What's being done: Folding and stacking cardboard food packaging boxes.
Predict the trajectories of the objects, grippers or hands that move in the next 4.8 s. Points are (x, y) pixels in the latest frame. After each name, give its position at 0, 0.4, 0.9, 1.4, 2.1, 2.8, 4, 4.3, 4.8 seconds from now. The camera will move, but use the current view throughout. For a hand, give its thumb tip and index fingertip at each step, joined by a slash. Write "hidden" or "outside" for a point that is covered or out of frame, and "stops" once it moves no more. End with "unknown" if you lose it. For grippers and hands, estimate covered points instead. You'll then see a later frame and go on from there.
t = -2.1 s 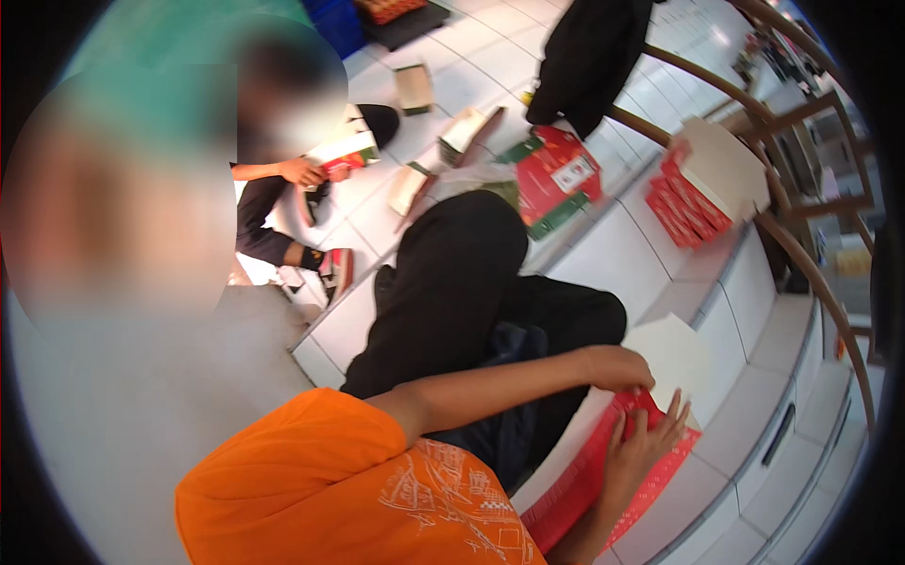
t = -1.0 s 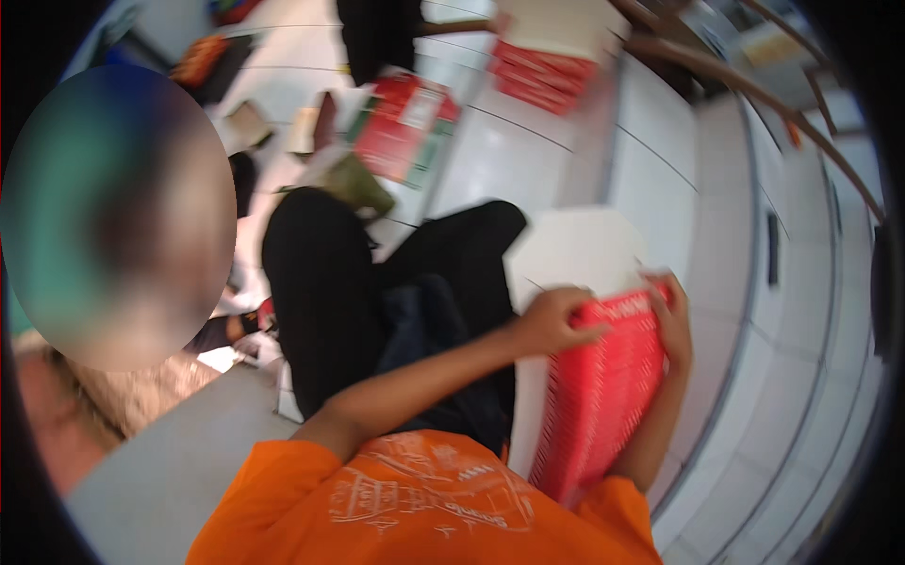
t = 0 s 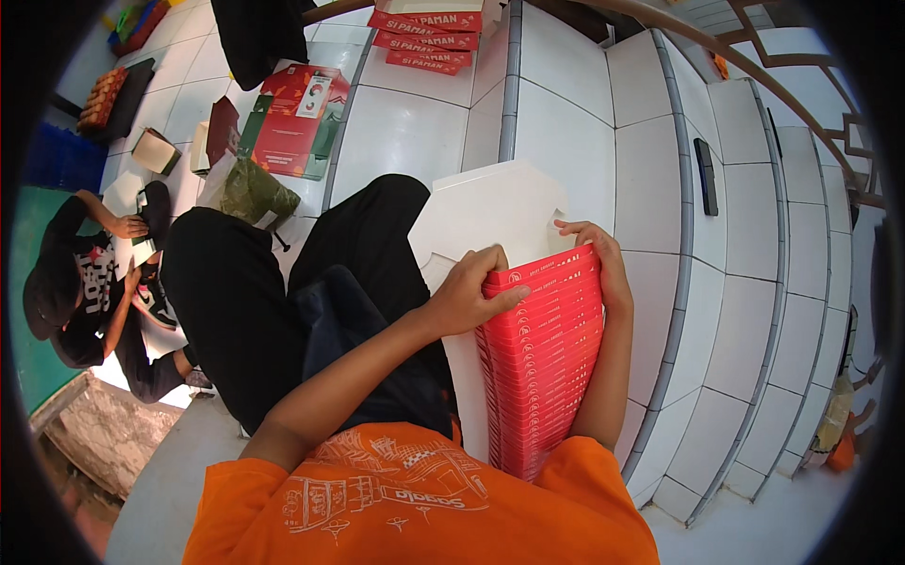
tall stack of nested red boxes: (537, 360) (536, 359) (530, 357) (528, 356) (530, 362) (557, 347) (542, 357) (544, 365) (533, 360)
red food box with white lid: (427, 11) (427, 11) (427, 11) (427, 11) (427, 11) (427, 11) (539, 2) (540, 183) (515, 211)
left hand: (524, 285)/(492, 279) (502, 284)/(494, 288) (492, 289)/(483, 286) (493, 305)/(485, 286) (500, 304)/(483, 292) (546, 305)/(522, 271) (534, 277)/(534, 247) (518, 308)/(521, 276) (476, 303)/(474, 273)
right hand: (596, 222)/(572, 239) (593, 211)/(568, 235) (578, 201)/(562, 250) (564, 204)/(550, 253) (554, 258)/(573, 264) (597, 243)/(597, 254) (616, 62)/(610, 54) (607, 205)/(602, 203) (570, 208)/(554, 198)

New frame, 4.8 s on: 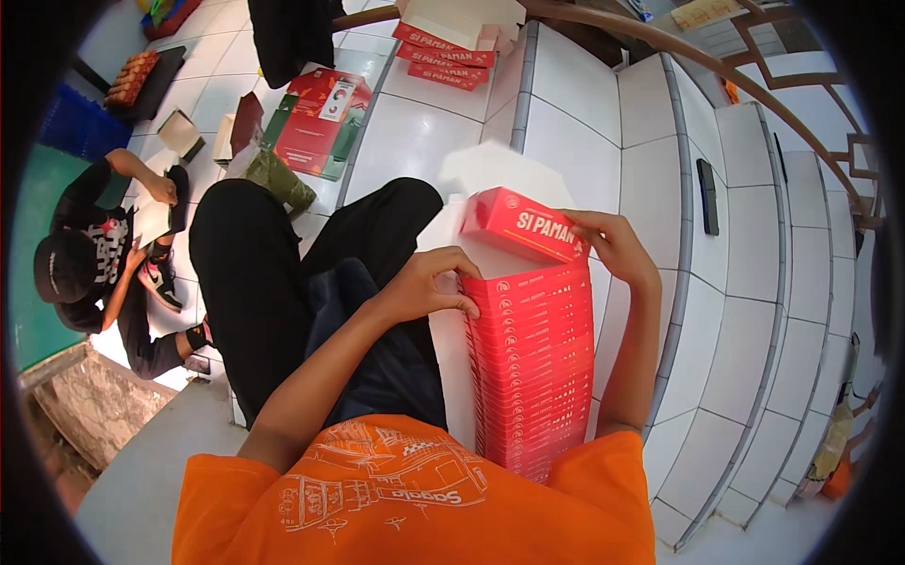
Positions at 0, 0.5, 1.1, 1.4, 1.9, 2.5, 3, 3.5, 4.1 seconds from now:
tall stack of nested red boxes: (529, 367) (528, 367) (534, 368) (507, 342) (538, 333) (567, 313) (541, 354) (518, 374) (540, 368)
red food box with white lid: (520, 222) (520, 241) (510, 237) (499, 215) (514, 215) (535, 239) (537, 258) (512, 279) (541, 279)
left hand: (477, 308)/(477, 279) (484, 291)/(480, 272) (501, 278)/(495, 267) (469, 274)/(467, 258) (494, 275)/(486, 251) (544, 273)/(528, 256) (514, 295)/(512, 236) (486, 329)/(482, 293) (537, 318)/(526, 299)
right hand: (574, 222)/(559, 211) (549, 224)/(535, 204) (512, 262)/(510, 251) (464, 237)/(464, 219) (495, 235)/(500, 231) (539, 247)/(536, 254) (615, 239)/(594, 235) (571, 239)/(554, 261) (608, 244)/(589, 281)

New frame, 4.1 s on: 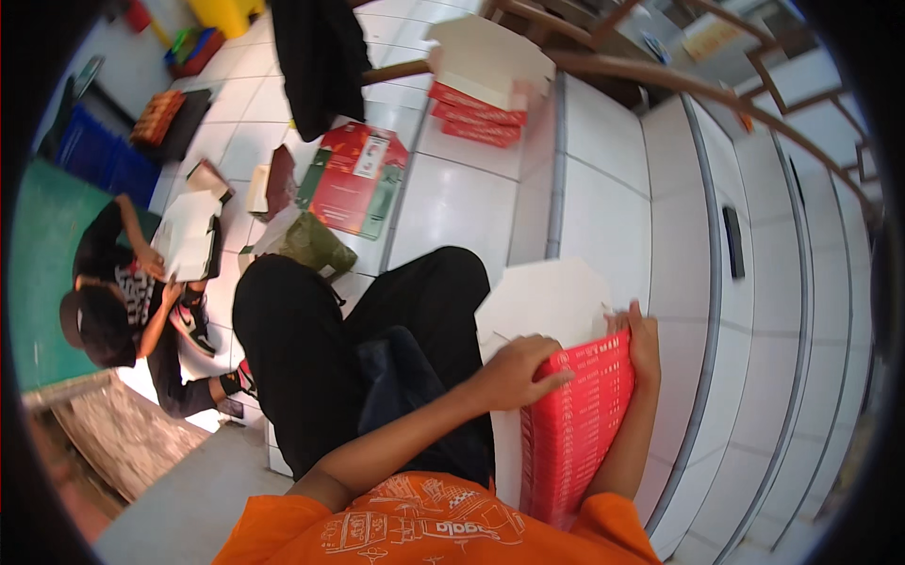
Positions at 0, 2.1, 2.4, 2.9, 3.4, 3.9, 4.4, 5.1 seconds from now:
tall stack of nested red boxes: (573, 421) (585, 378) (581, 362) (581, 369) (581, 395) (575, 418) (571, 425) (578, 413)
red food box with white lid: (484, 78) (577, 245) (562, 251) (568, 256) (566, 291) (547, 310) (542, 315) (563, 316)
left hand: (570, 374)/(558, 356) (560, 322)/(556, 303) (547, 320)/(557, 280) (543, 317)/(554, 282) (551, 321)/(549, 304) (557, 344)/(547, 329) (552, 356)/(545, 339) (542, 353)/(538, 331)
right hand: (635, 294)/(617, 331) (618, 253)/(615, 250) (597, 226)/(591, 218) (603, 232)/(599, 227) (605, 276)/(604, 271) (565, 309)/(562, 300) (570, 337)/(560, 327) (555, 323)/(549, 314)

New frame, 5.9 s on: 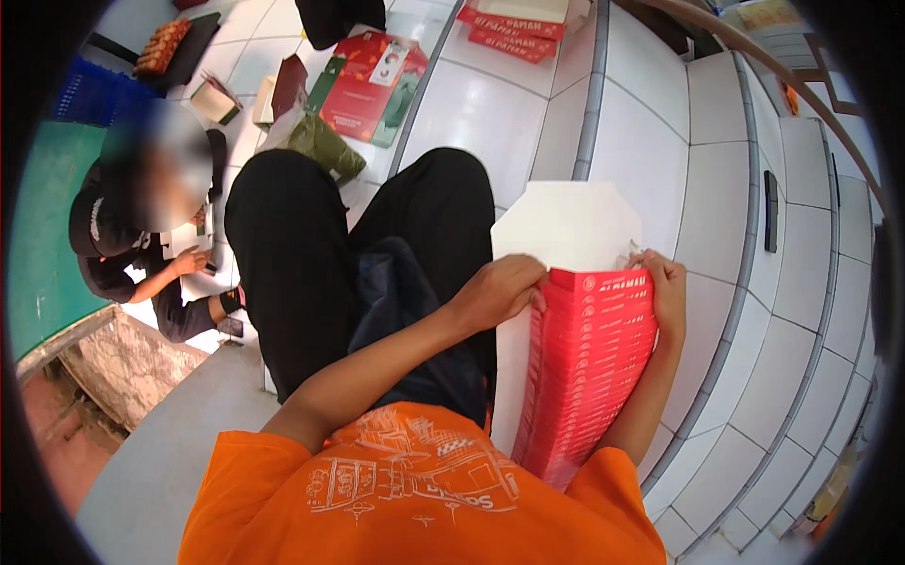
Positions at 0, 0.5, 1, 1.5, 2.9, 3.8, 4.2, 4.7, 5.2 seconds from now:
tall stack of nested red boxes: (583, 370) (583, 383) (608, 371) (619, 294) (579, 360) (591, 373) (588, 370) (598, 359) (594, 354)
red food box with white lid: (587, 266) (594, 277) (612, 278) hidden hidden hidden hidden hidden hidden
red food box with white lid: (520, 14) (520, 14) (520, 14) (552, 12) (590, 229) (550, 236) (556, 243) (572, 243) (570, 251)
left hand: (541, 296)/(539, 280) (588, 314)/(581, 289) (623, 306)/(610, 298) (626, 316)/(635, 282) (549, 282)/(545, 248) (599, 269)/(592, 256) (598, 272)/(591, 260) (587, 286)/(584, 256) (581, 273)/(572, 254)
right hand: (651, 249)/(636, 268) (650, 252)/(634, 276) (663, 260)/(657, 273) (597, 56)/(592, 50) (643, 229)/(632, 230) (607, 255)/(612, 244) (620, 242)/(606, 231) (596, 234)/(598, 227) (634, 176)/(621, 161)

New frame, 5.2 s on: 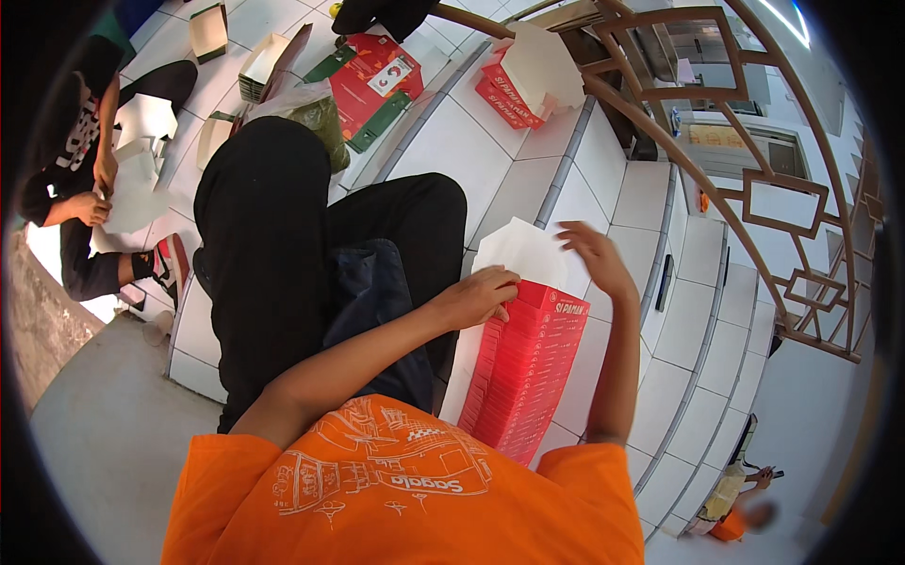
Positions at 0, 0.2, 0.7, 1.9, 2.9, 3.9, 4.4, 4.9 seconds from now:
tall stack of nested red boxes: (518, 370) (514, 373) (500, 376) (524, 366) (511, 370) stops
red food box with white lid: (526, 78) (526, 78) (526, 78) (526, 78) (559, 246) (543, 267) (533, 274) (530, 274)
left hand: (511, 304)/(509, 288) (498, 309)/(498, 299) (512, 297)/(501, 292) (527, 334)/(524, 313) (513, 314)/(507, 292) (508, 282)/(502, 269) (506, 294)/(500, 283) (492, 301)/(487, 281)
right hand: (571, 238)/(561, 224) (604, 285)/(594, 279) (567, 286)/(546, 293) (554, 139)/(554, 134) (593, 254)/(589, 251) (523, 254)/(525, 249) (516, 281)/(516, 274) (494, 267)/(492, 253)

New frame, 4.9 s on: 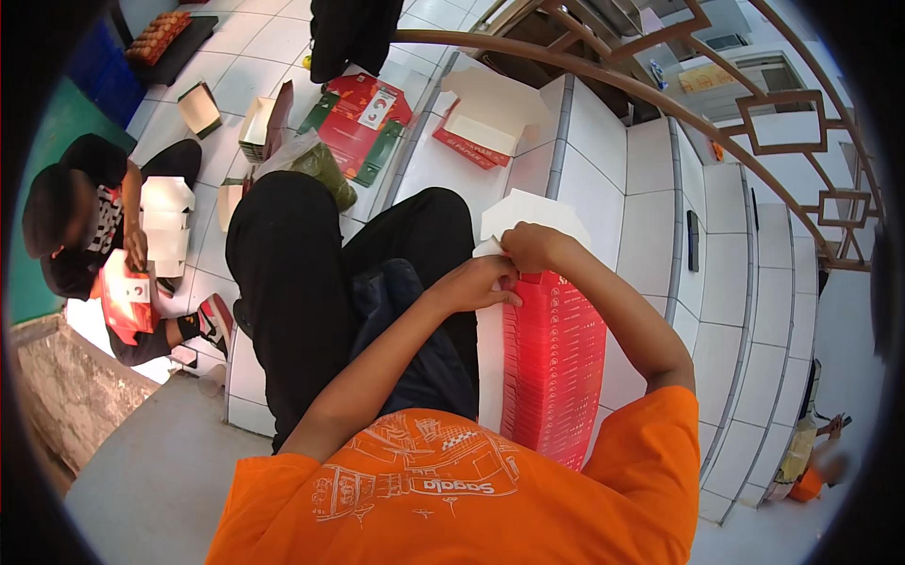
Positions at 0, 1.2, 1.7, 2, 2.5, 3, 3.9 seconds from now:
tall stack of nested red boxes: (549, 367) (533, 360) (533, 361) (538, 365) (555, 346) (555, 363) (545, 365)
red food box with white lid: (544, 261) (542, 271) (544, 271) (546, 283) hidden hidden hidden
red food box with white lid: (481, 124) (481, 124) (481, 124) (481, 124) (481, 124) (481, 124) (540, 213)
left hand: (520, 298)/(512, 279) (525, 284)/(513, 266) (526, 284)/(515, 282) (540, 306)/(520, 299) (564, 314)/(546, 304) (566, 330)/(556, 312) (526, 305)/(524, 289)
right hand: (516, 264)/(513, 252) (572, 260)/(567, 272) (574, 258)/(569, 282) (590, 268)/(569, 284) (391, 429)/(372, 441) (501, 119)/(484, 105) (583, 235)/(576, 232)

